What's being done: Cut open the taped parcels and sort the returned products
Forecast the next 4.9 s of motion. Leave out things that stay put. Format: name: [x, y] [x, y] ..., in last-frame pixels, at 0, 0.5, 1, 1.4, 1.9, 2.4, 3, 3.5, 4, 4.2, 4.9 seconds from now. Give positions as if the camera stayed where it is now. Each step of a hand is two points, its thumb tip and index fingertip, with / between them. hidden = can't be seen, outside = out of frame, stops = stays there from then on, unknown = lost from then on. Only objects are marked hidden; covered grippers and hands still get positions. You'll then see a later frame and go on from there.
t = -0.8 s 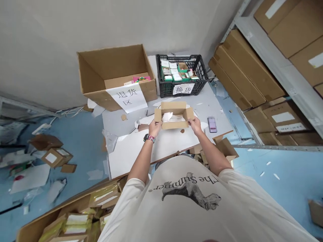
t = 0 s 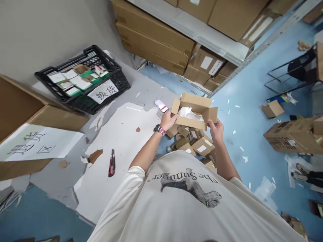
small open cardboard box with white packing paper: [193, 112] [202, 113] hidden hidden hidden hidden hidden hidden hidden hidden hidden
left hand: [177, 115]/[177, 113] [200, 114]/[197, 109] [162, 125]/[160, 122] [125, 153]/[123, 151] [102, 184]/[101, 183] [109, 211]/[108, 210] outside outside outside outside outside
right hand: [208, 119]/[209, 121] [241, 122]/[242, 123] [191, 107]/[192, 108] [134, 122]/[136, 121] [95, 155]/[99, 152] [81, 191]/[86, 186] outside outside outside outside outside

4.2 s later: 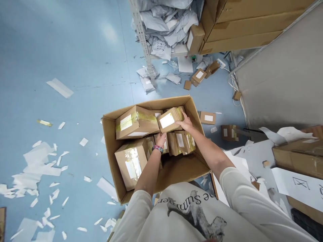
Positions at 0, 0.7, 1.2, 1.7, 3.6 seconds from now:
taped cardboard parcel with white label: [170, 120] [168, 133] [172, 152] [178, 161] [259, 182]
left hand: [166, 131]/[164, 131] [167, 138]/[168, 135] [164, 155]/[160, 142] [171, 169]/[165, 155] [239, 180]/[237, 169]
right hand: [176, 123]/[182, 113] [177, 141]/[179, 130] [186, 155]/[183, 139] [187, 167]/[184, 151] [252, 185]/[258, 180]

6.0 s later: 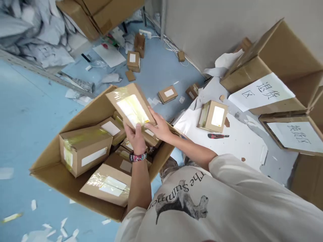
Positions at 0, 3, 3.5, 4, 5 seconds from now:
taped cardboard parcel with white label: [131, 108] [222, 122] stops
right hand: [145, 124]/[146, 106] [240, 133]/[239, 121] [238, 129]/[236, 121] [237, 131]/[235, 127] [210, 131]/[210, 123]

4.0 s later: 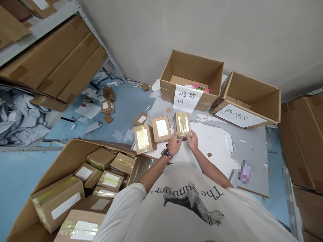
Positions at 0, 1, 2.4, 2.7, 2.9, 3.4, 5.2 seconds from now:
taped cardboard parcel with white label: [161, 128] [163, 130] [166, 128] [166, 128] [165, 129] [165, 124] [164, 123]
taped cardboard parcel with white label: [144, 138] [144, 138] [145, 135] [146, 130] [148, 129] stops
right hand: [187, 134]/[189, 130] [160, 144]/[161, 137] [154, 143]/[154, 131] [154, 139]/[154, 129] [166, 140]/[166, 128] [167, 134]/[168, 125] unknown

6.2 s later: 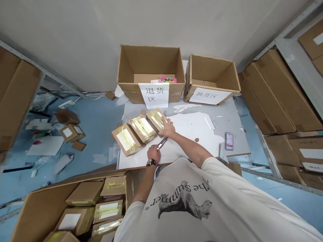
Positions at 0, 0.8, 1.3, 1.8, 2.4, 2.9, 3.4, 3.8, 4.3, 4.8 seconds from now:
taped cardboard parcel with white label: [158, 120] [196, 137] [197, 136] [194, 142] [195, 135] [194, 139] [195, 141] [195, 144] [202, 136] [212, 136]
left hand: [158, 150]/[159, 148] [179, 134]/[179, 134] [184, 137]/[184, 133] [184, 141]/[180, 138] [179, 136]/[179, 135] [182, 137]/[179, 134] [179, 140]/[178, 140] [181, 143]/[179, 138] [198, 145]/[197, 138] [208, 148]/[209, 143]
right hand: [158, 134]/[162, 117] [203, 145]/[200, 131] [203, 138]/[202, 131] [201, 143]/[199, 140] [207, 138]/[204, 139] [203, 140]/[200, 133] [208, 139]/[202, 137] [205, 145]/[202, 137] [208, 140]/[205, 135] [214, 140]/[209, 138]

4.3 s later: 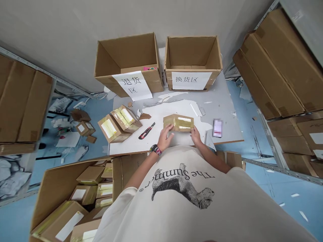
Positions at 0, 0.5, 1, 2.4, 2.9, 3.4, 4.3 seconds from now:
taped cardboard parcel with white label: [179, 124] [189, 123] [175, 124] [174, 123] [176, 122] [179, 131] [177, 129]
left hand: [173, 133]/[174, 126] [182, 135]/[186, 130] [166, 127]/[165, 124] [167, 131]/[165, 129] [174, 130]/[172, 126] [174, 135]/[175, 128] [148, 138]/[146, 133]
right hand: [191, 128]/[191, 124] [198, 128]/[196, 127] [187, 128]/[188, 125] [182, 132]/[181, 128] [180, 128]/[181, 125] [193, 125]/[190, 127] [186, 128]/[188, 125]

